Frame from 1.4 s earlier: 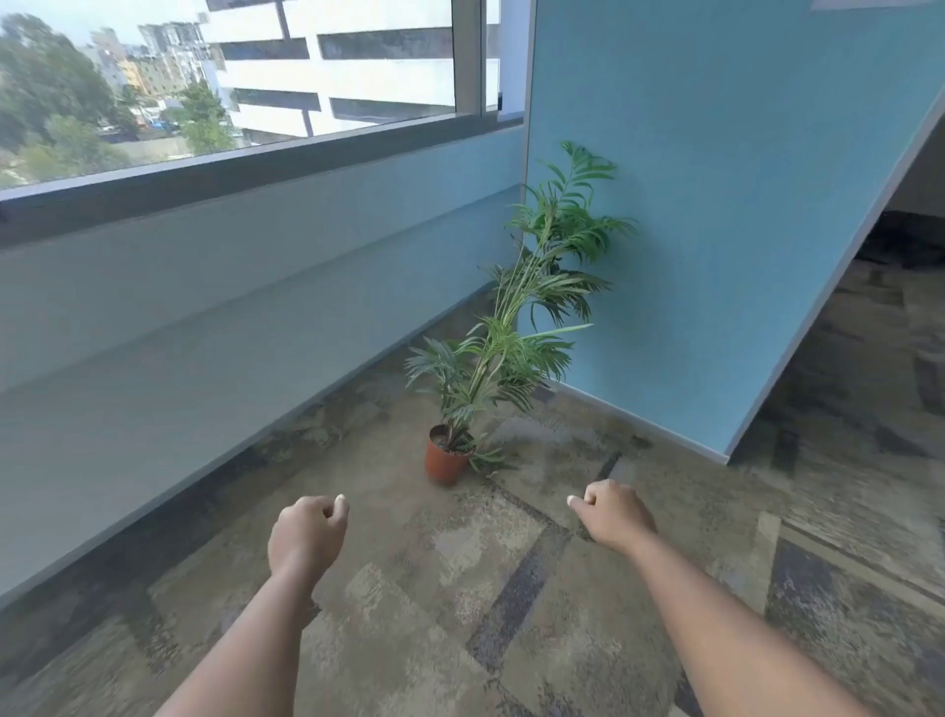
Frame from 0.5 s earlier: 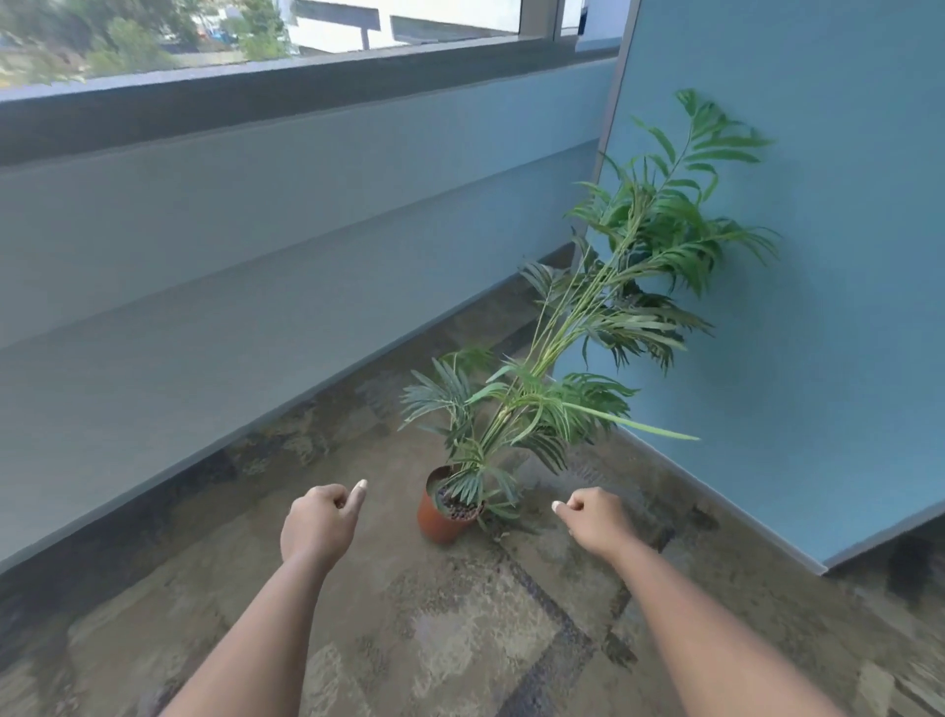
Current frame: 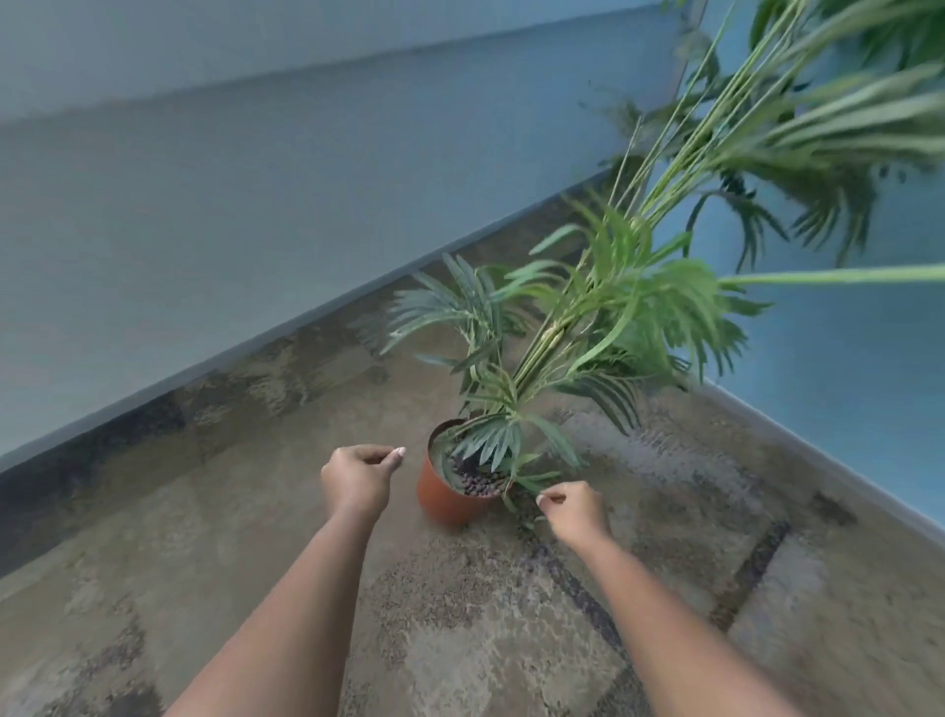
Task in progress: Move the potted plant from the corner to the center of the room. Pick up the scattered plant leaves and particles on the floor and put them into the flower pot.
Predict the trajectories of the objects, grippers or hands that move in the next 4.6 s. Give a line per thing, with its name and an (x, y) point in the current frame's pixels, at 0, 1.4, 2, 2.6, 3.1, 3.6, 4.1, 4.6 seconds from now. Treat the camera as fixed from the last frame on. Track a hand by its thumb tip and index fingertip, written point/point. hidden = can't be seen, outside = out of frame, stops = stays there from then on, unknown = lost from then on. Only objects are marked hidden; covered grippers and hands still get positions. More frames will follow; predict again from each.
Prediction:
artificial palm in terracotta-colored pot: (472, 451) (442, 472) stops
left hand: (402, 450)/(400, 456) (399, 490)/(398, 502) (399, 496)/(395, 505) (398, 492)/(395, 507) (394, 511)/(406, 524) (456, 560)/(457, 585) (460, 562)/(456, 581) (482, 590)/(454, 565)
right hand: (541, 502)/(533, 509) (484, 480)/(483, 487) (486, 476)/(491, 468) (453, 496)/(454, 482) (451, 491)/(452, 491) (426, 506)/(409, 491) (466, 480)/(464, 479) (578, 497)/(571, 505)

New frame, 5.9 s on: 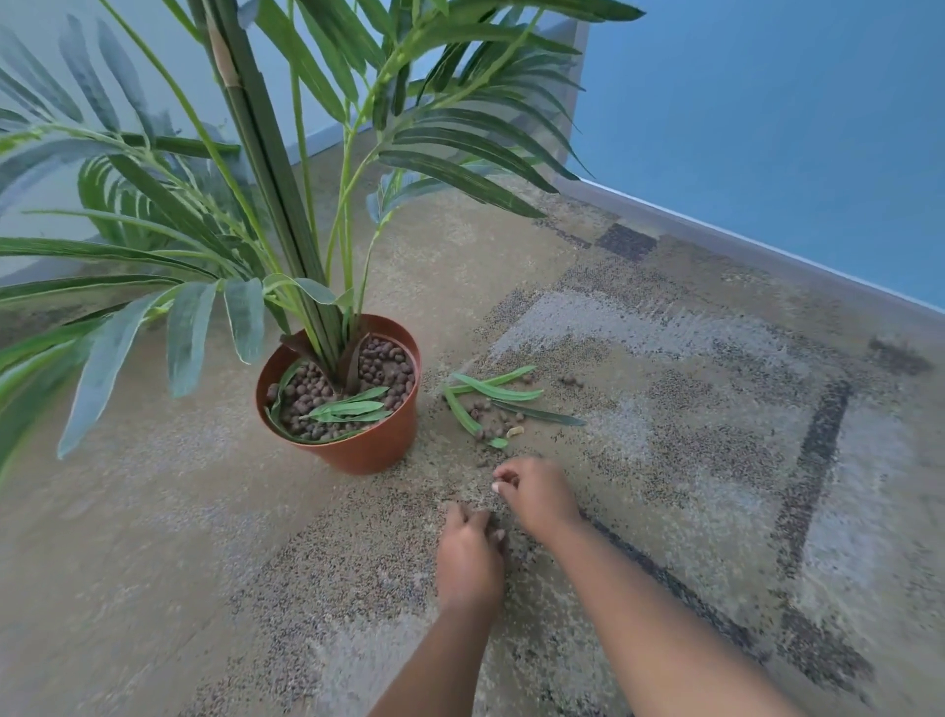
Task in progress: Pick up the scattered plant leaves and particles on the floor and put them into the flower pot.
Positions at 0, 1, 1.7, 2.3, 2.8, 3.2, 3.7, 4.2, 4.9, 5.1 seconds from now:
narrow dark green leaf: (543, 414) (543, 414) (508, 399) (496, 418) (527, 350) hidden hidden hidden hidden hidden
handful of brown clay pebbles: (493, 525) (476, 421) (482, 428) (460, 446) (313, 420) (313, 395) hidden hidden hidden hidden
left hand: (492, 527)/(489, 517) (490, 413)/(458, 428) (487, 431)/(472, 415) (479, 415)/(476, 422) (316, 382)/(313, 394) (294, 384)/(307, 380) (383, 385)/(402, 386) (487, 416)/(453, 389) (476, 449)/(470, 449) (493, 451)/(477, 434)
right hand: (498, 485)/(494, 478) (542, 444)/(540, 433) (518, 408)/(512, 406) (506, 425)/(498, 412) (497, 344)/(501, 327) (366, 355)/(387, 352) (544, 374)/(533, 372) (570, 392)/(565, 367) (372, 379)/(365, 387) (385, 361)/(379, 368)

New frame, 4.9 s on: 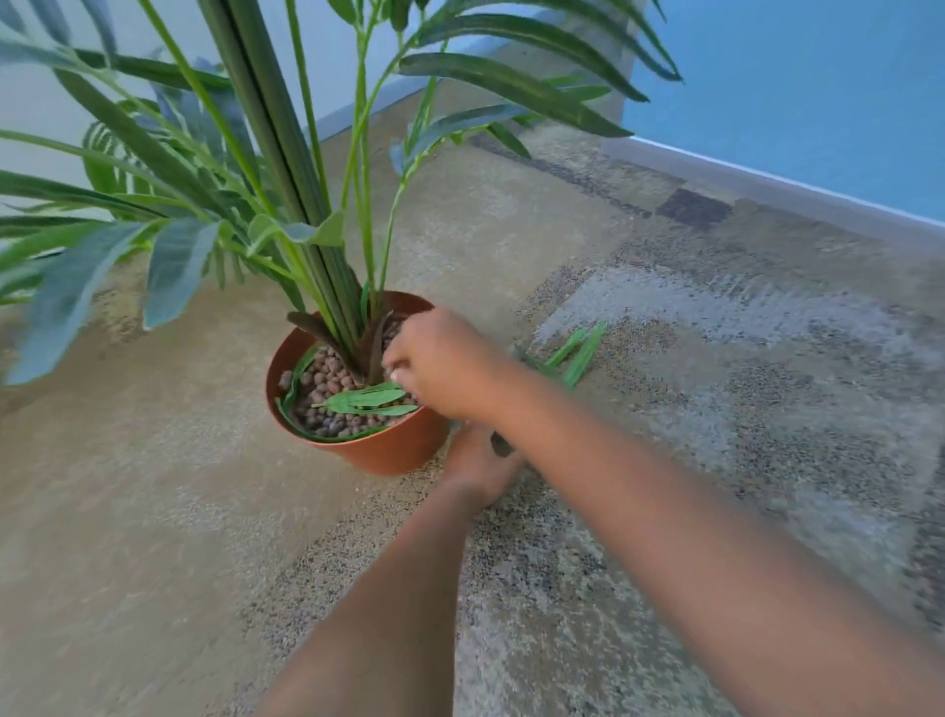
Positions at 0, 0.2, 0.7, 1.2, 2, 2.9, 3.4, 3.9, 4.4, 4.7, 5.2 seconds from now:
bunch of loose green leaves: (576, 352) (576, 352) (550, 389) (546, 432) (503, 402) (416, 343) (420, 364) stops
left hand: (519, 448)/(512, 448) (540, 452)/(521, 431) (546, 457)/(507, 395) (538, 468)/(530, 414) (475, 476)/(467, 425) (484, 470)/(481, 460) (515, 466)/(487, 437) (497, 476)/(493, 450) (488, 467)/(492, 451) (493, 462)/(496, 450) (335, 343)/(313, 329)
right hand: (397, 364)/(389, 374) (413, 343)/(406, 352) (569, 406)/(539, 357) (546, 466)/(547, 405) (513, 438)/(516, 431) (404, 288)/(405, 317) (516, 334)/(516, 339) (460, 407)/(442, 368) (475, 393)/(487, 387) (508, 358)/(519, 393) (407, 311)/(413, 323)

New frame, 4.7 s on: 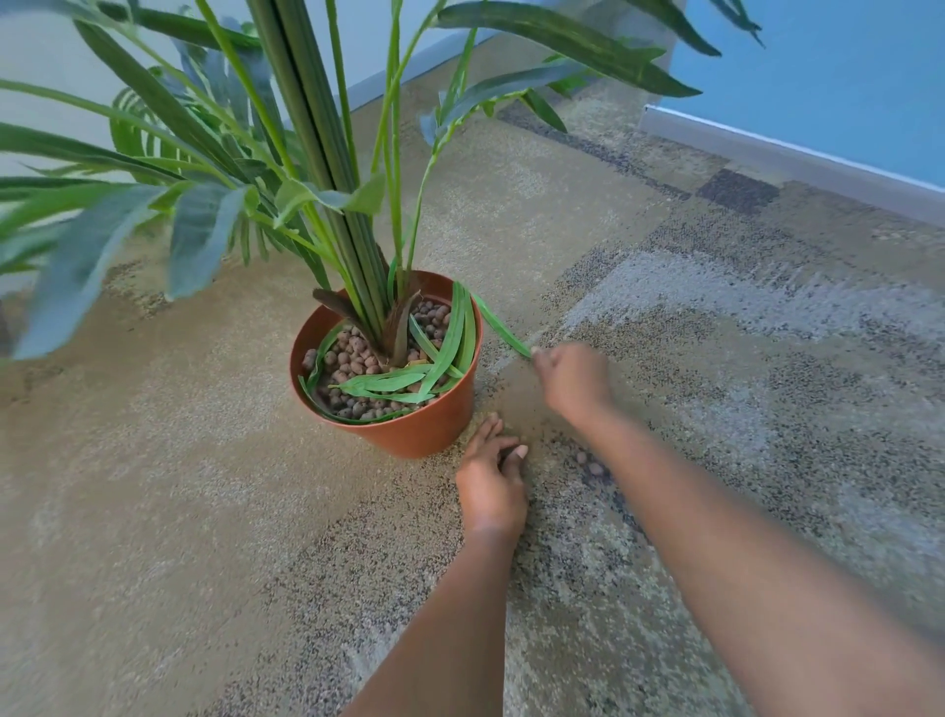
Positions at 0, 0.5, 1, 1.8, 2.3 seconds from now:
long light green leaf: (501, 327) (501, 327) (501, 327) (501, 327) (537, 295)
left hand: (515, 450)/(518, 438) (360, 323)/(338, 308) (614, 472)/(599, 434) (537, 487)/(541, 480) (551, 482)/(541, 470)
right hand: (535, 344)/(545, 380) (434, 292)/(439, 305) (649, 487)/(656, 467) (551, 366)/(558, 346) (557, 344)/(559, 331)

